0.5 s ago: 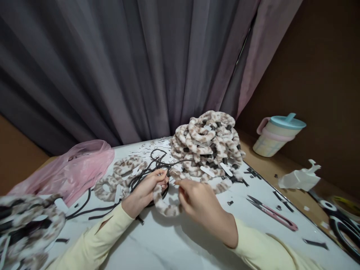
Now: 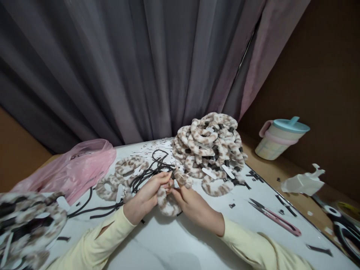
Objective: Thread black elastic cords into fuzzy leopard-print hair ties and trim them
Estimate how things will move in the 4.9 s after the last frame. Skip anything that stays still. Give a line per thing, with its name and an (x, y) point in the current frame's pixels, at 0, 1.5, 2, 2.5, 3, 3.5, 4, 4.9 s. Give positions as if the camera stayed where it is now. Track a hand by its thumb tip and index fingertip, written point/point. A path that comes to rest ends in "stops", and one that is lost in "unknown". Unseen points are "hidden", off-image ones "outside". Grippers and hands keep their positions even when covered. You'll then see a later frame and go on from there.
fuzzy leopard-print hair tie: (170, 197) (179, 181) (177, 184) (176, 206) (174, 202) (170, 193) (175, 194) (187, 180)
short black elastic cord: (174, 182) (176, 198) (184, 203) (181, 188) (175, 181) (178, 195) (180, 195) (181, 192)
left hand: (177, 170)/(169, 179) (169, 182)/(176, 183) (168, 183)/(173, 192) (179, 182)/(178, 192) (177, 174)/(174, 184) (177, 174)/(171, 179) (181, 177)/(175, 183) (175, 182)/(181, 180)
right hand: (174, 189)/(171, 192) (171, 190)/(173, 207) (181, 184)/(184, 196) (187, 180)/(185, 187) (186, 177)/(182, 178) (175, 183)/(170, 184) (181, 184)/(180, 191) (181, 187)/(186, 199)

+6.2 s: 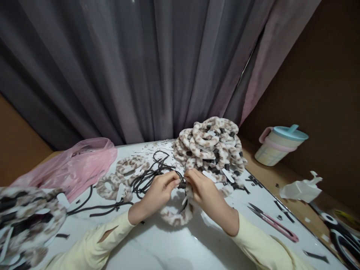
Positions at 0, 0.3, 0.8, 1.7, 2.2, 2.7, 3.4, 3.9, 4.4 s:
fuzzy leopard-print hair tie: (178, 208) (179, 211) (186, 208) (186, 211) (180, 210) (175, 207) (174, 214) stops
short black elastic cord: (183, 191) (185, 190) (189, 191) (185, 207) (186, 200) (179, 198) (179, 203) (178, 205) (180, 202)
left hand: (179, 180)/(178, 187) (181, 185)/(180, 194) (181, 194)/(188, 194) (176, 216)/(181, 216) (174, 203)/(187, 198) (179, 192)/(177, 192) (181, 194)/(178, 197) stops
right hand: (191, 181)/(185, 185) (189, 184)/(187, 187) (183, 181)/(187, 187) (186, 210)/(185, 217) (186, 198)/(185, 209) (189, 193)/(183, 197) (190, 193)/(180, 193) (192, 193)/(178, 192) (193, 191)/(180, 188)

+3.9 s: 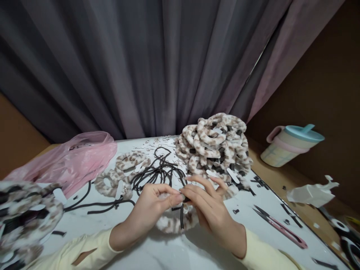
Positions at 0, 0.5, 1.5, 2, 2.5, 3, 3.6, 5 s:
fuzzy leopard-print hair tie: (178, 218) (177, 219) (176, 214) (186, 203) (194, 219) (182, 200) (185, 203) (188, 203)
short black elastic cord: (183, 208) (185, 206) (180, 203) (187, 195) (192, 216) (193, 200) (194, 207) (194, 208)
left hand: (184, 197)/(182, 201) (185, 197)/(182, 199) (184, 193)/(186, 196) (180, 205)/(181, 205) (188, 234)/(191, 240) (187, 202)/(188, 199) (194, 201)/(191, 220) (190, 208)/(187, 211)
right hand: (198, 196)/(182, 194) (200, 194)/(185, 190) (196, 191)/(184, 193) (184, 198)/(186, 205) (192, 223)/(189, 224) (194, 204)/(189, 205) (195, 209)/(192, 204) (196, 211)/(193, 205)

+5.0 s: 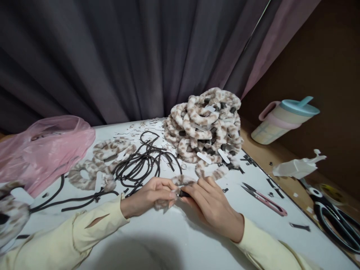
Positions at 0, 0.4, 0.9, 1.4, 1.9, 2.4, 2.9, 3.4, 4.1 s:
left hand: (178, 195)/(175, 197) (179, 196)/(174, 200) (180, 192)/(173, 200) (183, 196)/(169, 212) (182, 195)/(171, 212) (180, 189)/(170, 203) (179, 193)/(171, 207) (176, 192)/(175, 202) (177, 201)/(180, 202)
right hand: (184, 197)/(181, 191) (187, 202)/(180, 193) (188, 198)/(182, 191) (191, 197)/(178, 189) (186, 200)/(180, 195) (186, 199)/(179, 189) (191, 198)/(182, 202) (194, 196)/(183, 202) (182, 192)/(180, 193)

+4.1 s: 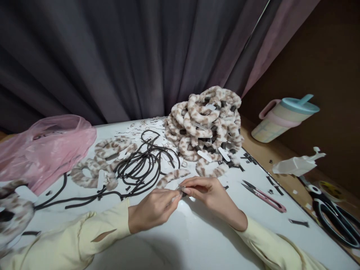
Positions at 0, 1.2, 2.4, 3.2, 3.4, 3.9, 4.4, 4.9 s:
fuzzy leopard-print hair tie: (173, 184) (178, 185) (177, 182) (176, 182) (176, 182) (177, 181) (177, 174) (176, 173)
short black elastic cord: (183, 193) (188, 190) (187, 186) (188, 185) (188, 186) (190, 182) (187, 182) (184, 184)
left hand: (178, 198)/(182, 199) (178, 161)/(188, 184) (191, 177)/(185, 187) (191, 178)/(187, 189) (190, 178)/(187, 187) (194, 175)/(189, 180) (190, 176)/(186, 183) (187, 175)/(185, 185)
right hand: (183, 189)/(181, 190) (195, 193)/(189, 178) (192, 185)/(195, 190) (197, 190)/(194, 195) (200, 190)/(195, 196) (177, 198)/(187, 204) (186, 194)/(189, 194) (191, 183)/(196, 197)

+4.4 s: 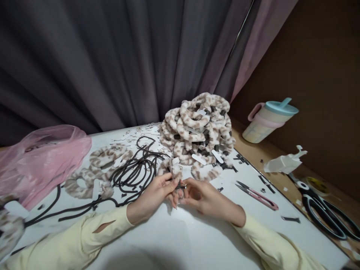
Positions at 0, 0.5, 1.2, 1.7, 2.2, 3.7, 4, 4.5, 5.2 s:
fuzzy leopard-print hair tie: (172, 178) (171, 178) (170, 178) (169, 179) (172, 182) (177, 184) (177, 185) (175, 183) (175, 181)
short black elastic cord: (181, 186) (179, 188) (180, 189) (180, 192) (180, 198) (184, 192) (184, 194) (182, 189) (183, 190)
left hand: (183, 180)/(181, 187) (181, 179)/(180, 189) (183, 181)/(180, 189) (184, 182)/(176, 189) (184, 187)/(180, 193) (185, 190)/(181, 195) (186, 192)/(180, 197) (184, 183)/(179, 193) (184, 182)/(180, 194)
right hand: (180, 198)/(184, 197) (185, 186)/(191, 201) (184, 195)/(188, 202) (186, 196)/(185, 199) (186, 193)/(176, 183) (182, 196)/(179, 185) (182, 197)/(183, 194) (182, 196)/(191, 199) (189, 190)/(193, 200)

